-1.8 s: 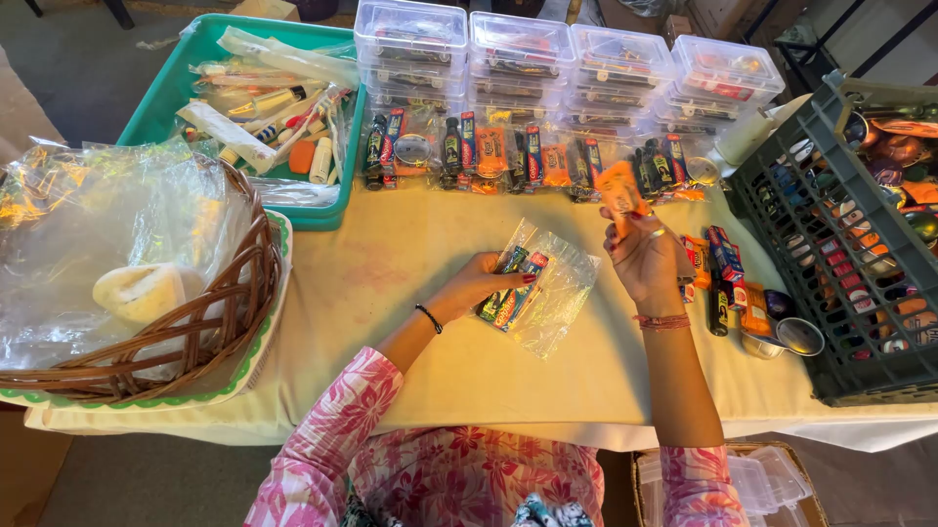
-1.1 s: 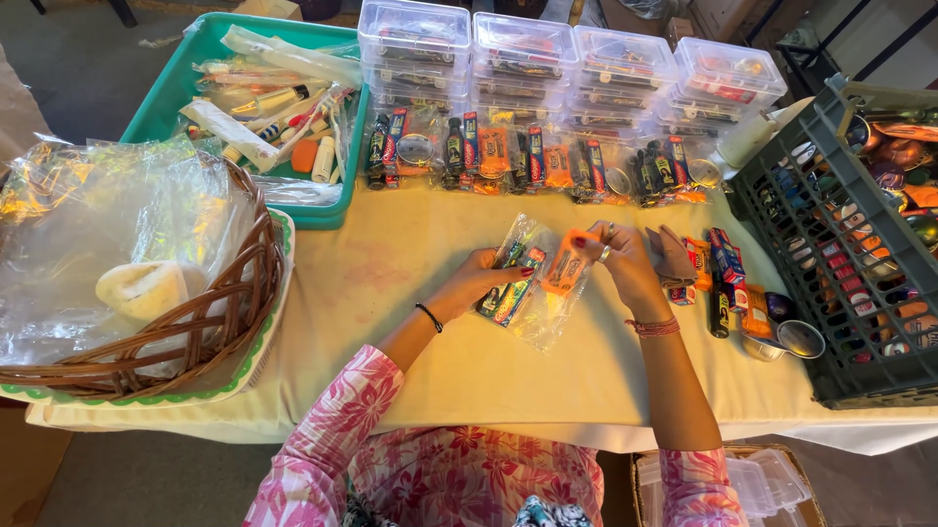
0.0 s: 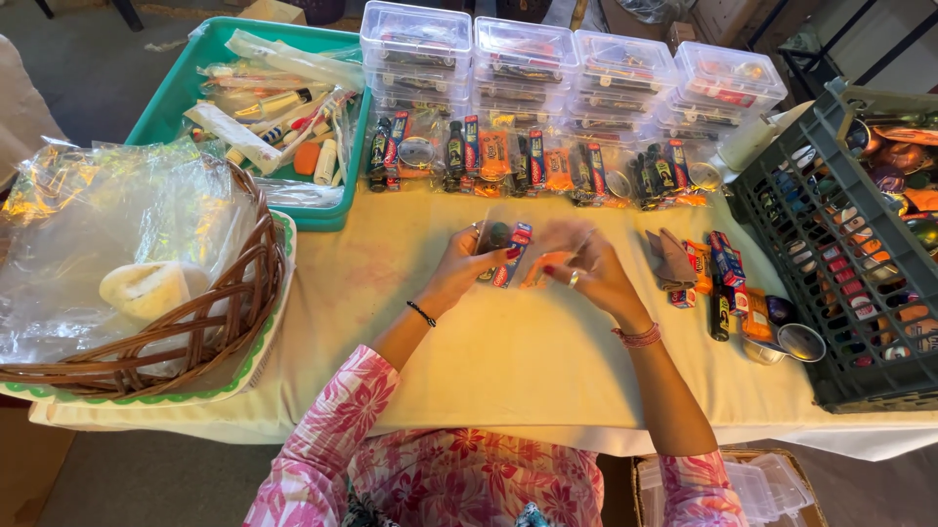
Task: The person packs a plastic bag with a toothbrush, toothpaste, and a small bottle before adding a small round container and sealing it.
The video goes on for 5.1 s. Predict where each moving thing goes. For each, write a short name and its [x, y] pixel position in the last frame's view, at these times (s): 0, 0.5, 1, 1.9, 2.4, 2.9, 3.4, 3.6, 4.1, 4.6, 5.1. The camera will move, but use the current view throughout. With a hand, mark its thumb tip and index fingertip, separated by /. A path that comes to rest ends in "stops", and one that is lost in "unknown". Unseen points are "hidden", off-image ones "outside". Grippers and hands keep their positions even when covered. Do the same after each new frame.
left hand: [508, 251]/[512, 234] [501, 244]/[504, 232] [500, 243]/[502, 232] [496, 231]/[508, 220] [489, 227]/[503, 215] [482, 223]/[500, 214] [485, 222]/[503, 218] [486, 222]/[502, 218] [477, 220]/[466, 221] [479, 223]/[491, 198] [485, 224]/[489, 215]
right hand: [549, 269]/[549, 231] [541, 288]/[539, 270] [533, 293]/[532, 266] [561, 244]/[551, 241] [551, 278]/[549, 270] [539, 284]/[538, 262] [573, 239]/[569, 236] [572, 238]/[572, 233] [574, 240]/[581, 240] [573, 239]/[569, 225] [566, 239]/[572, 235]

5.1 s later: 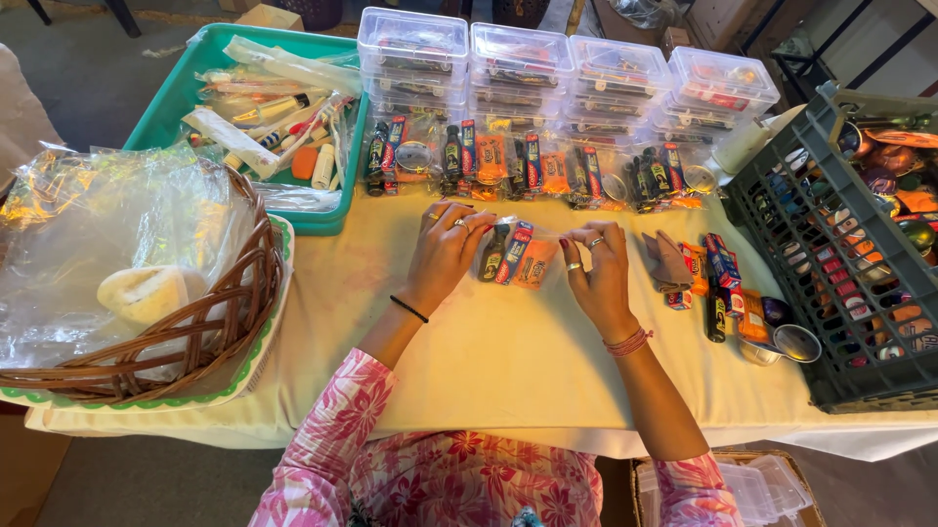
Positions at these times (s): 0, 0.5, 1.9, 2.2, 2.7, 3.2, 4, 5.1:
clear plastic bag with mini toiletries: [517, 255] [525, 282] [615, 181] [613, 174] stops
small orange packet: [535, 263] [542, 290] [630, 184] stops
left hand: [485, 226]/[489, 217] [488, 239]/[489, 248] [489, 251]/[500, 259] [498, 251]/[508, 259] [503, 288]/[494, 270] [35, 187]/outside [92, 223]/outside outside
right hand: [565, 241]/[571, 236] [562, 244]/[560, 249] [638, 147]/[636, 155] [626, 142]/[637, 128] [560, 212]/[578, 165] [542, 256]/[542, 233] [546, 260]/[544, 246] [546, 261]/[544, 245]

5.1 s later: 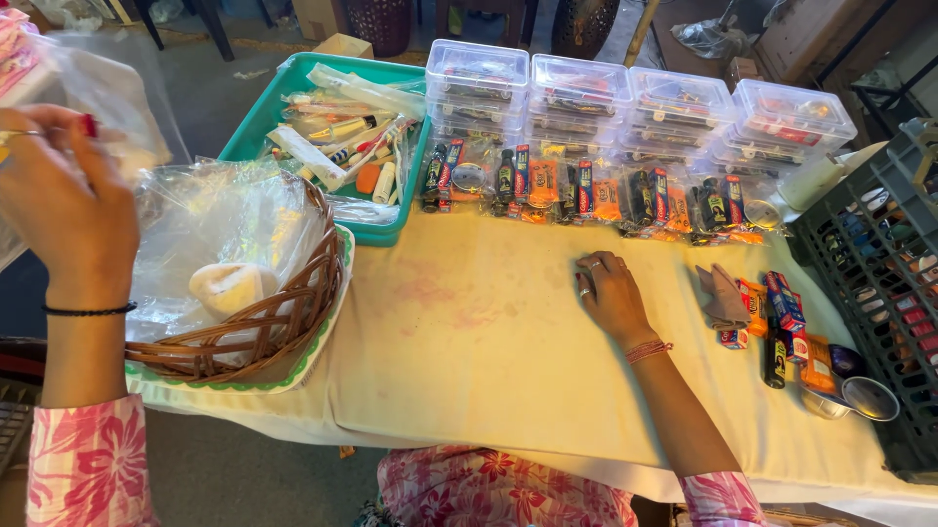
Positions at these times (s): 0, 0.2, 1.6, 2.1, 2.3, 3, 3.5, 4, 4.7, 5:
empty clear plastic bag: [106, 105] [154, 115] [546, 282] [550, 305] [550, 297] [538, 293] [553, 289] [554, 295] [578, 328] [575, 320]
mini blue and red toothpaste box: [784, 302] [784, 302] [784, 302] [784, 302] [784, 302] [784, 302] [784, 302] [784, 302] [784, 302] [725, 285]
left hand: [77, 152]/[76, 148] [146, 172]/[144, 181] [523, 263]/[527, 262] [526, 259]/[529, 262] [514, 249]/[519, 260] [504, 256]/[492, 238] [557, 318]/[544, 269] [558, 322]/[552, 313] [567, 362]/[579, 311] [574, 366]/[588, 310]
right hand: [582, 281]/[581, 266] [583, 281]/[581, 267] [581, 289]/[574, 279] [582, 279]/[572, 275] [580, 281]/[566, 278] [570, 291]/[581, 303] [583, 295]/[582, 270] [588, 289]/[593, 270] [584, 293]/[586, 285] [760, 261]/[777, 253]

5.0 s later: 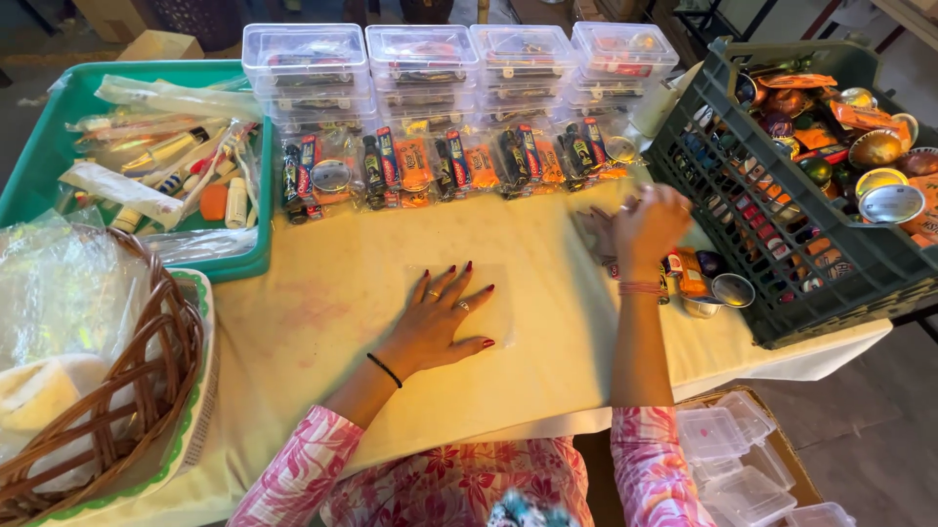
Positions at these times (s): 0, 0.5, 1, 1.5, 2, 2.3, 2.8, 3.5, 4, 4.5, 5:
mini blue and red toothpaste box: [606, 228] [506, 227] [477, 269] stops
small black bottle: [657, 281] [657, 281] [624, 270] [579, 254] [509, 229] [466, 291] [454, 304] stops
small round dark metal bowl: [711, 263] [711, 263] [711, 263] [711, 263] [711, 263] [711, 263] hidden hidden hidden [664, 203] [452, 279]
left hand: [488, 345]/[488, 287] [492, 338]/[456, 250] [489, 333]/[458, 254] [488, 332]/[456, 253] [489, 333]/[455, 251] [488, 330]/[452, 244] [482, 328]/[477, 274] [481, 325]/[475, 273] [481, 325]/[473, 271] [480, 321]/[455, 258] [425, 268]/[440, 262]
right hand: [628, 200]/[640, 189] [504, 233]/[508, 216] [649, 216]/[674, 206] [648, 233]/[651, 227] [550, 199]/[559, 188] [493, 251]/[492, 248] [689, 229]/[725, 234] [672, 237]/[697, 239] [671, 238]/[691, 233] [650, 206]/[664, 181] [446, 295]/[444, 260]

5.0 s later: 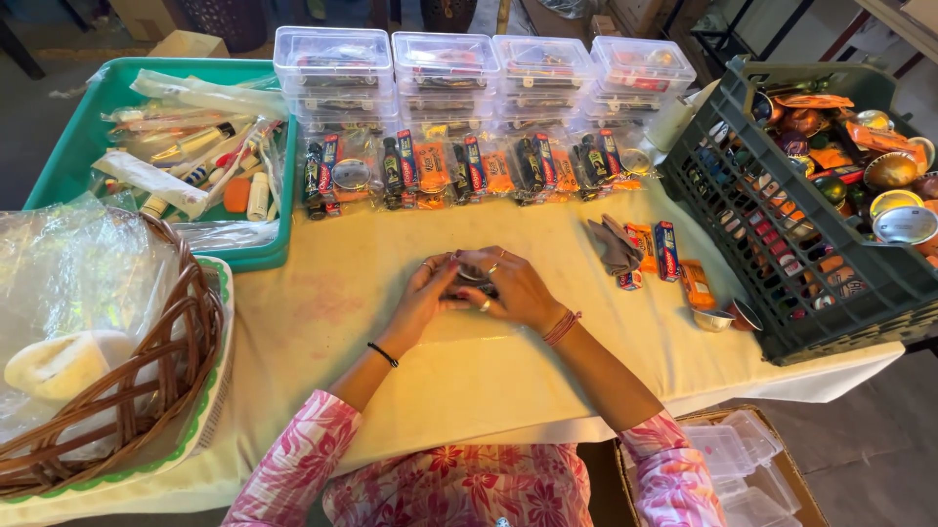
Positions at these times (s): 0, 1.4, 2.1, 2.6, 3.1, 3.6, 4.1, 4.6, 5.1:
small round dark metal bowl: [471, 275] [444, 243] [457, 254] [459, 259] [454, 256] [444, 252] [439, 255] [442, 259] [466, 268]
small brown cloth: [614, 246] [448, 269] [468, 254] [470, 254] [479, 263] [458, 276] [452, 286] [456, 280] [495, 264]
left hand: [443, 264]/[457, 260] [436, 258]/[446, 230] [445, 265]/[456, 235] [449, 268]/[460, 241] [458, 269]/[454, 248] [442, 259]/[452, 240] [430, 262]/[439, 241] [434, 261]/[445, 242] [459, 274]/[459, 255]
right hand: [464, 291]/[464, 255] [467, 291]/[454, 254] [484, 282]/[463, 244] [480, 263]/[473, 229] [481, 260]/[479, 245] [474, 280]/[462, 244] [471, 296]/[442, 254] [471, 291]/[449, 245] [494, 261]/[486, 241]

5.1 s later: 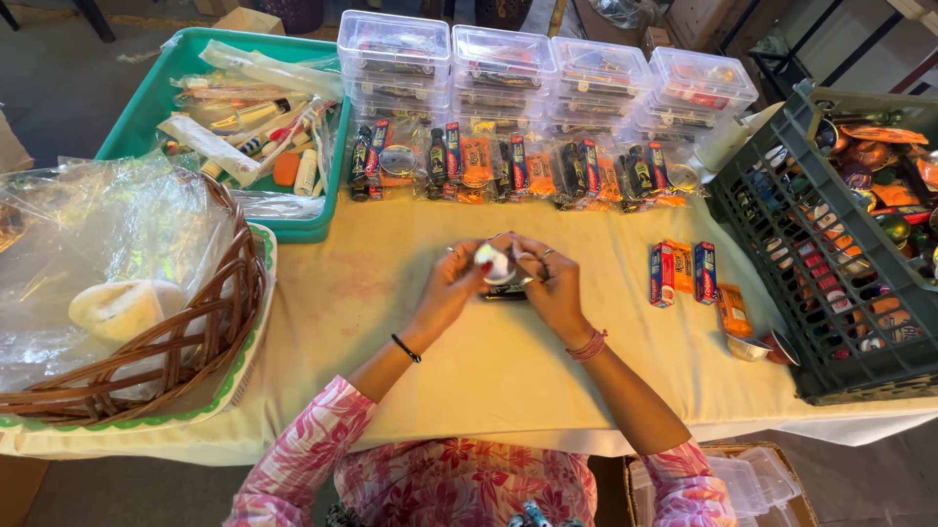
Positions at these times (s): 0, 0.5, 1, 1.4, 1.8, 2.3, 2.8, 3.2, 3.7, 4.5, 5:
small black bottle: [504, 291] [504, 291] [518, 284] [510, 257] [501, 229] [521, 246] [499, 264] [492, 261] [518, 273] [481, 243] [505, 254]
small round dark metal bowl: [494, 263] [463, 275] hidden hidden hidden hidden hidden hidden [457, 277] stops
small brown cloth: [525, 262] [538, 248] [535, 247] [498, 274] [483, 276] [496, 274] [539, 254] [523, 254] [559, 248] [496, 268] [518, 266]
left hand: [486, 269]/[488, 250] [459, 267]/[455, 262] [503, 305]/[498, 283] [480, 262]/[484, 280] [458, 253]/[470, 265] [477, 258]/[486, 273] [489, 277]/[495, 253] [483, 271]/[488, 254] [505, 294]/[501, 265] [481, 275]/[485, 282] [486, 271]/[497, 300]
right hand: [523, 260]/[517, 239] [542, 255]/[531, 230] [540, 256]/[533, 229] [517, 276]/[501, 240] [487, 287]/[481, 244] [502, 279]/[491, 244] [545, 250]/[543, 238] [522, 254]/[520, 236] [569, 232]/[555, 230] [497, 276]/[496, 250] [521, 265]/[502, 264]

